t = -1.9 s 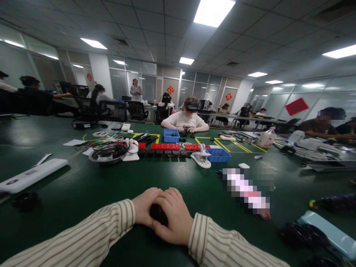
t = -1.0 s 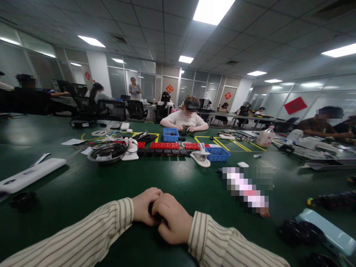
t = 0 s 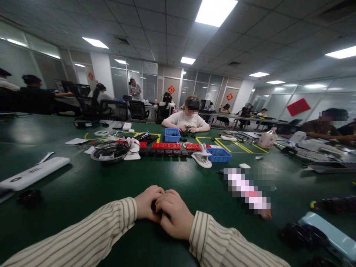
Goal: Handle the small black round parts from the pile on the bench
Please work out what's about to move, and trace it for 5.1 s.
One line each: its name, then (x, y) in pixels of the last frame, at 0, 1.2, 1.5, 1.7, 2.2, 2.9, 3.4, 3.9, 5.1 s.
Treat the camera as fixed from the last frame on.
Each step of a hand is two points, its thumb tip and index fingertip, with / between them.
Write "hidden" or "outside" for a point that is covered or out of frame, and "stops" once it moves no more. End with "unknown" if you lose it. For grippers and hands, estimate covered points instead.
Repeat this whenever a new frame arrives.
left hand: (159, 221)/(164, 206) (160, 228)/(166, 202) (162, 221)/(163, 205) (158, 222)/(161, 209) (164, 226)/(164, 203) unknown
right hand: (165, 217)/(157, 215) (157, 219)/(158, 205) (158, 211)/(160, 203) (163, 216)/(158, 210) (154, 216)/(162, 202) (157, 221)/(154, 210) (160, 214)/(159, 206) (156, 221)/(155, 207) (154, 215)/(162, 202)

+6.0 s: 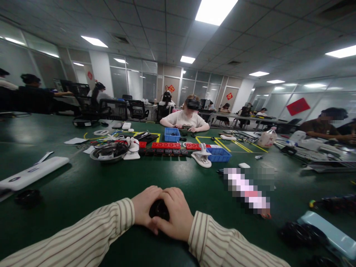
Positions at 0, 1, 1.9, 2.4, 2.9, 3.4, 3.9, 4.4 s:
left hand: (160, 233)/(167, 200) (160, 232)/(168, 199) (158, 231)/(167, 202) (156, 224)/(162, 208) (159, 233)/(164, 201) (156, 225)/(163, 208) (160, 226)/(164, 203) (155, 224)/(165, 206)
right hand: (152, 219)/(157, 202) (152, 220)/(157, 203) (151, 225)/(154, 205) (159, 218)/(155, 210) (151, 219)/(158, 202) (162, 218)/(154, 209) (152, 217)/(160, 203) (161, 222)/(150, 212)

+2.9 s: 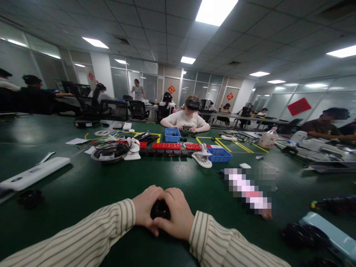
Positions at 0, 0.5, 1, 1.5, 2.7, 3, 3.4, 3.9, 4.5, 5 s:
left hand: (159, 234)/(165, 201) (157, 226)/(163, 209) (160, 227)/(165, 203) (156, 225)/(165, 207) (160, 232)/(165, 203) (160, 228)/(163, 208) (157, 229)/(161, 215) (162, 230)/(165, 203) (159, 225)/(164, 208) (162, 223)/(164, 204)
right hand: (152, 220)/(159, 203) (162, 218)/(155, 210) (152, 218)/(161, 203) (161, 223)/(151, 212) (155, 221)/(156, 203) (157, 217)/(158, 207) (164, 225)/(156, 222) (153, 216)/(161, 203) (162, 223)/(153, 216) (157, 212)/(161, 202)

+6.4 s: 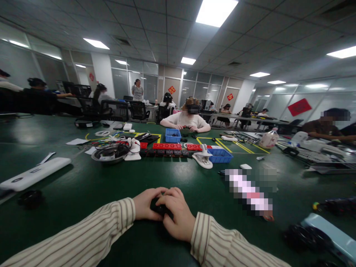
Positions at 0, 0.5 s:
left hand: (160, 219)/(171, 192) (163, 221)/(164, 204)
right hand: (169, 218)/(157, 207) (159, 211)/(162, 202)

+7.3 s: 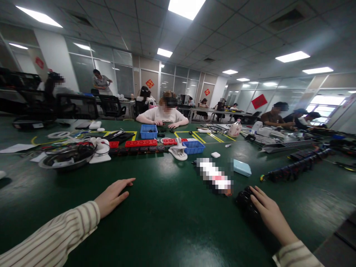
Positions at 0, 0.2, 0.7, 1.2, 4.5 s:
bunch of black round parts: (249, 204) (244, 201) (244, 198) (244, 201) (245, 201)
left hand: (129, 189)/(134, 179) (129, 189)/(134, 180) (128, 189)/(134, 179) (130, 190)/(135, 183) (99, 180)/(98, 181)
right hand: (252, 196)/(249, 188) (245, 191)/(242, 184) (240, 192)/(239, 184) (235, 188)/(235, 189) (134, 192)/(135, 196)

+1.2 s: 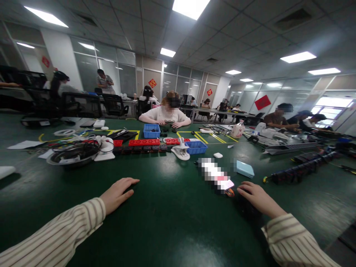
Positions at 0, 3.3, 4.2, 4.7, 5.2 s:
small black round part: hidden hidden (145, 193) (143, 195) (137, 199)
left hand: (134, 188)/(138, 181) (104, 177)/(102, 178) (145, 203)/(148, 190) (141, 203)/(143, 193) (142, 208)/(147, 193)
right hand: (237, 189)/(237, 190) (138, 190)/(138, 194) (143, 198)/(142, 187) (139, 199)/(142, 189) (135, 208)/(132, 203)

